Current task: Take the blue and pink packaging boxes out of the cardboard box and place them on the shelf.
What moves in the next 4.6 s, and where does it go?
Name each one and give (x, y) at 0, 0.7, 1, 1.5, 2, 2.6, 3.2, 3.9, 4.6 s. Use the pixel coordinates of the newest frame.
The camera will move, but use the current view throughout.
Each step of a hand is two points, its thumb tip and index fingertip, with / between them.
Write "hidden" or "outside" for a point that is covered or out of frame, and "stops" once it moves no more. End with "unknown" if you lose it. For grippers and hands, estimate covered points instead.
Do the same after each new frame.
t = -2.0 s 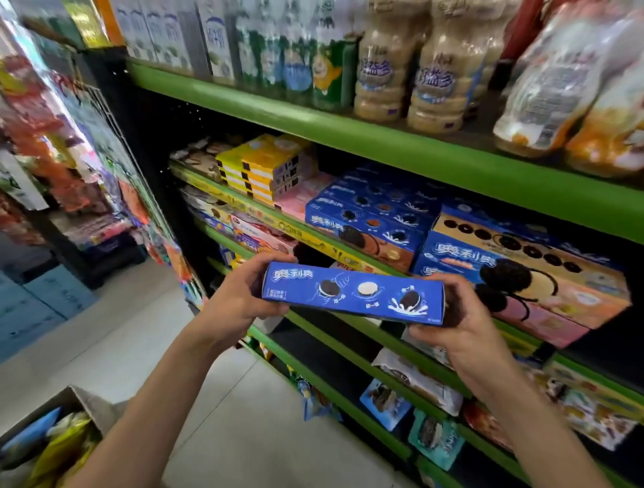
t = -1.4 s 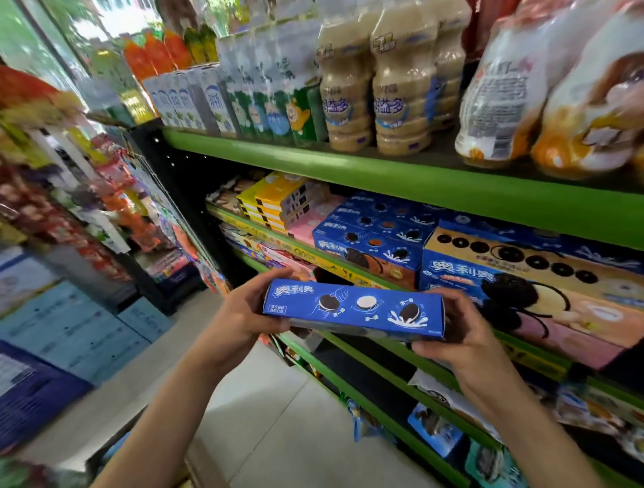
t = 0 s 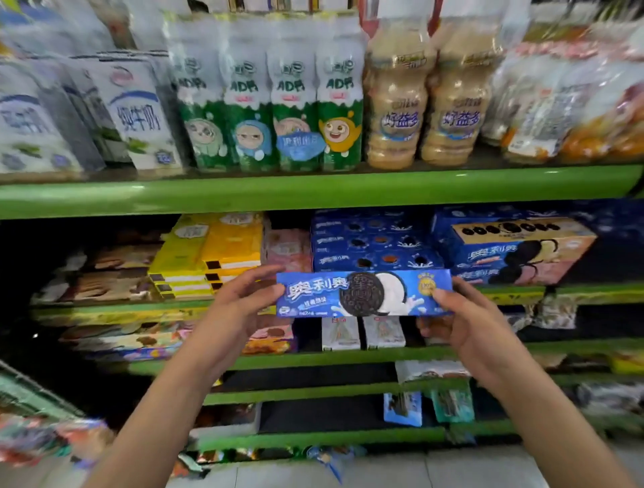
blue Oreo box: (364, 293) (361, 241) (363, 242) (358, 221) (368, 217) (368, 218) (363, 221) stops
left hand: (287, 295)/(284, 273) (302, 253)/(299, 215) (312, 253)/(314, 221) (314, 228)/(309, 213) (325, 221)/(319, 205) (325, 223)/(317, 205) (431, 265)/(442, 257) (642, 218)/(618, 212) (606, 199)/(576, 203)
right hand: (433, 296)/(424, 283) (426, 258)/(448, 213) (419, 278)/(415, 239) (411, 289)/(410, 259) (414, 284)/(410, 258) (416, 285)/(410, 259) (467, 289)/(459, 272) outside outside

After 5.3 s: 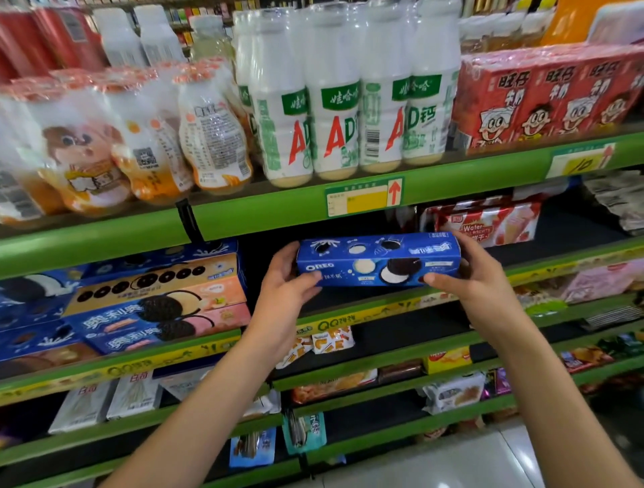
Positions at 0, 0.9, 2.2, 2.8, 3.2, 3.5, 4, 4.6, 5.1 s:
blue Oreo box: (378, 260) (437, 272) (345, 333) (331, 325) (345, 324) (353, 319) (388, 346) (291, 394) outside
blue Oreo box: (360, 251) (360, 251) (355, 267) (327, 253) (348, 254) (358, 265) (390, 300) (299, 337) (11, 400)
left hand: (316, 272)/(303, 243) (395, 326)/(388, 266) (298, 330)/(297, 316) (282, 325)/(282, 308) (297, 324)/(297, 308) (307, 323)/(303, 303) (326, 332)/(328, 309) (209, 355)/(235, 347) outside
right hand: (422, 278)/(438, 231) (393, 300)/(401, 270) (347, 252)/(345, 231) (360, 273)/(366, 221) (390, 275)/(385, 233) (408, 247)/(403, 239) (463, 286)/(449, 280) (372, 319)/(362, 316) (80, 373)/(71, 370)

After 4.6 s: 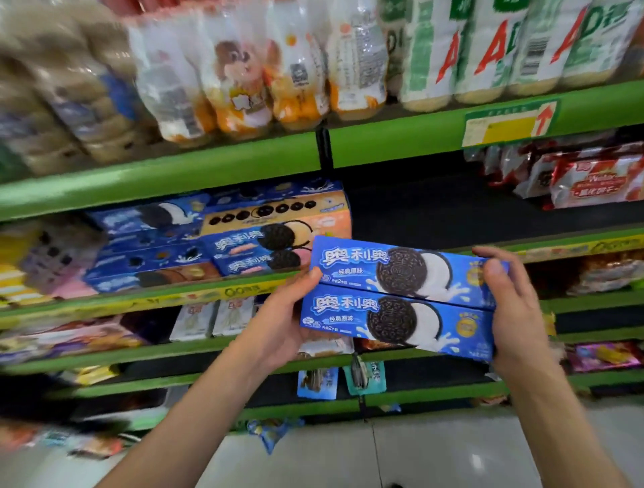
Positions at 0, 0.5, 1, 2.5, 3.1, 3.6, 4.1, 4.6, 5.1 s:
blue Oreo box: (396, 322) (92, 368) (14, 356) (55, 348) (32, 354) (36, 352) (25, 349) (3, 334) outside
blue Oreo box: (402, 273) (127, 309) (54, 302) (78, 292) (68, 293) (55, 294) (61, 288) (92, 250) (119, 232)
left hand: (326, 277)/(341, 277) (61, 317)/(116, 311) outside/(38, 318) (21, 351)/(50, 300) outside/(34, 303) (0, 361)/(34, 302) outside/(26, 298) outside outside
right hand: (483, 260)/(475, 254) (216, 282)/(210, 279) (131, 281)/(122, 265) (157, 311)/(139, 256) (157, 314)/(126, 264) (147, 317)/(119, 266) (153, 305)/(107, 260) (148, 253)/(141, 210) (175, 233)/(171, 198)

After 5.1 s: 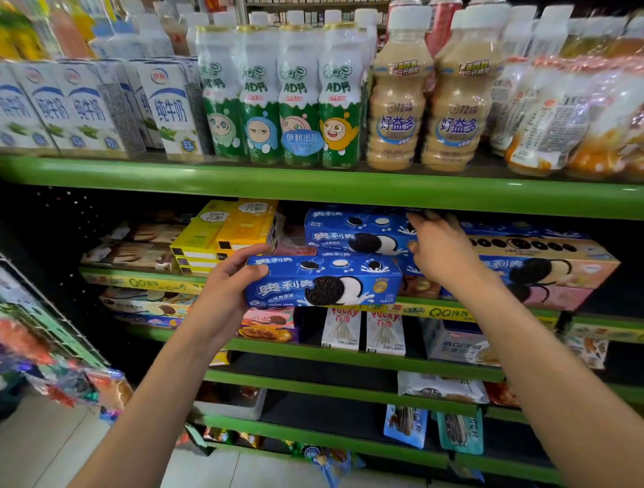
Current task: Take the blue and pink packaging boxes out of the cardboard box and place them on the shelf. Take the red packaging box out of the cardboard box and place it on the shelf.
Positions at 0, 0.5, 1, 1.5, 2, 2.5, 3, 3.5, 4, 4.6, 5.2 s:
blue Oreo box: (323, 281) (355, 252) (374, 254) (379, 249) (382, 248) (386, 250) (386, 250) hidden hidden hidden hidden
blue Oreo box: (362, 231) (379, 222) (379, 222) (379, 222) (379, 222) (379, 222) (379, 222) hidden hidden hidden hidden
left hand: (265, 269)/(270, 249) (294, 238)/(300, 225) (340, 260)/(307, 220) (327, 256)/(307, 211) (334, 255)/(318, 217) (325, 256)/(319, 226) (445, 315)/(461, 301) outside unknown
right hand: (414, 244)/(412, 212) (420, 269)/(427, 246) (426, 267)/(441, 266) (432, 263)/(439, 275) (436, 263)/(442, 274) (434, 271)/(439, 282) (519, 335)/(517, 347) outside unknown

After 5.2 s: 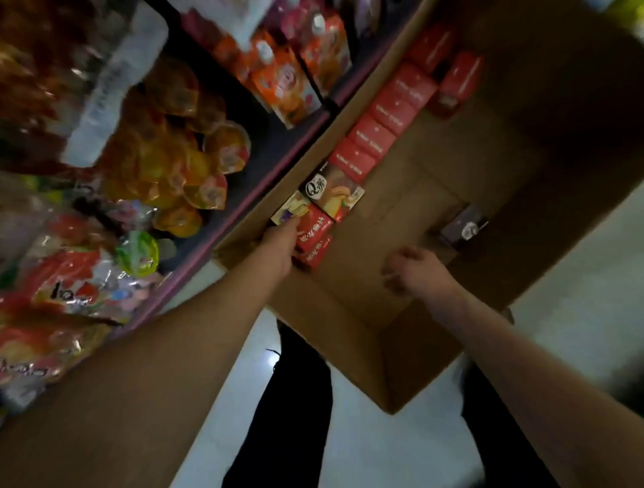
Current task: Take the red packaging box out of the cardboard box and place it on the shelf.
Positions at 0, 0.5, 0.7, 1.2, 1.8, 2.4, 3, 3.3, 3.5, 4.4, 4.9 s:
brown and yellow Q cake box: (334, 191) (337, 195) (378, 216) (421, 241) stops
brown and yellow Q cake box: hidden hidden (331, 195) (342, 196) (371, 217) stops
red Orion pie box: (303, 218) (319, 235) (331, 243) (331, 237) (337, 255) (355, 285) (367, 278) (383, 277) (381, 267) stops
red Orion pie box: (313, 252) (313, 252) (313, 252) (313, 252) (320, 272) (327, 267) (334, 262) (349, 263) (348, 253) stops
red Orion pie box: (352, 160) (352, 160) (352, 160) (352, 160) (352, 160) (352, 160) (352, 160) (352, 160) (352, 160) (352, 160) (362, 176)
left hand: (303, 213)/(306, 225) (311, 225)/(313, 238) (321, 236)/(324, 245) (337, 205)/(327, 198) (333, 247)/(327, 228) (351, 298)/(348, 283) (322, 272)/(317, 269) (334, 276)/(332, 272) (327, 272)/(330, 261) (330, 267)/(331, 256) (344, 185)/(357, 151)
right hand: (388, 260)/(383, 265) (339, 204)/(343, 207) (388, 228)/(382, 227) (369, 213)/(358, 217) (337, 262)/(348, 258) (360, 255)/(365, 249) (381, 275)/(386, 275) (397, 283)/(403, 280) (389, 285)/(400, 274) (389, 280)/(398, 273) (372, 175)/(371, 137)

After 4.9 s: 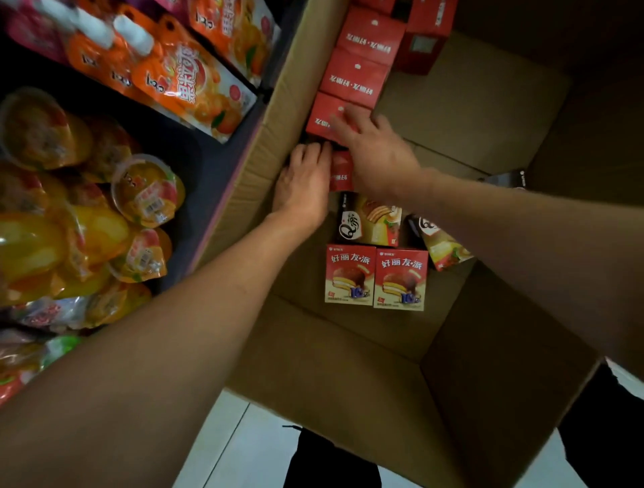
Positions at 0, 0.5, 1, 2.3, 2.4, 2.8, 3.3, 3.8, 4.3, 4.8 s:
red Orion pie box: (339, 171) (322, 198) (324, 265) (348, 264) (349, 267) (344, 316) (322, 322) (318, 328) (318, 280) (305, 267)
red Orion pie box: (334, 118) (327, 144) (431, 230) (423, 273) (417, 270) (451, 294) (464, 310) (433, 265) (433, 272) (458, 250)
left hand: (320, 190)/(323, 140) (309, 223)/(312, 163) (316, 247)/(309, 225) (351, 282)/(352, 212) (353, 280)/(348, 221) (340, 310)/(357, 271) (320, 329)/(341, 287) (321, 337)/(329, 285) (309, 288)/(289, 264) (296, 274)/(273, 250)
right hand: (352, 165)/(335, 115) (352, 170)/(346, 130) (452, 190)/(438, 181) (416, 278)/(371, 222) (415, 277)/(383, 224) (449, 302)/(420, 255) (468, 311)/(417, 283) (459, 287)/(433, 238) (451, 290)/(442, 265) (468, 269)/(471, 239)

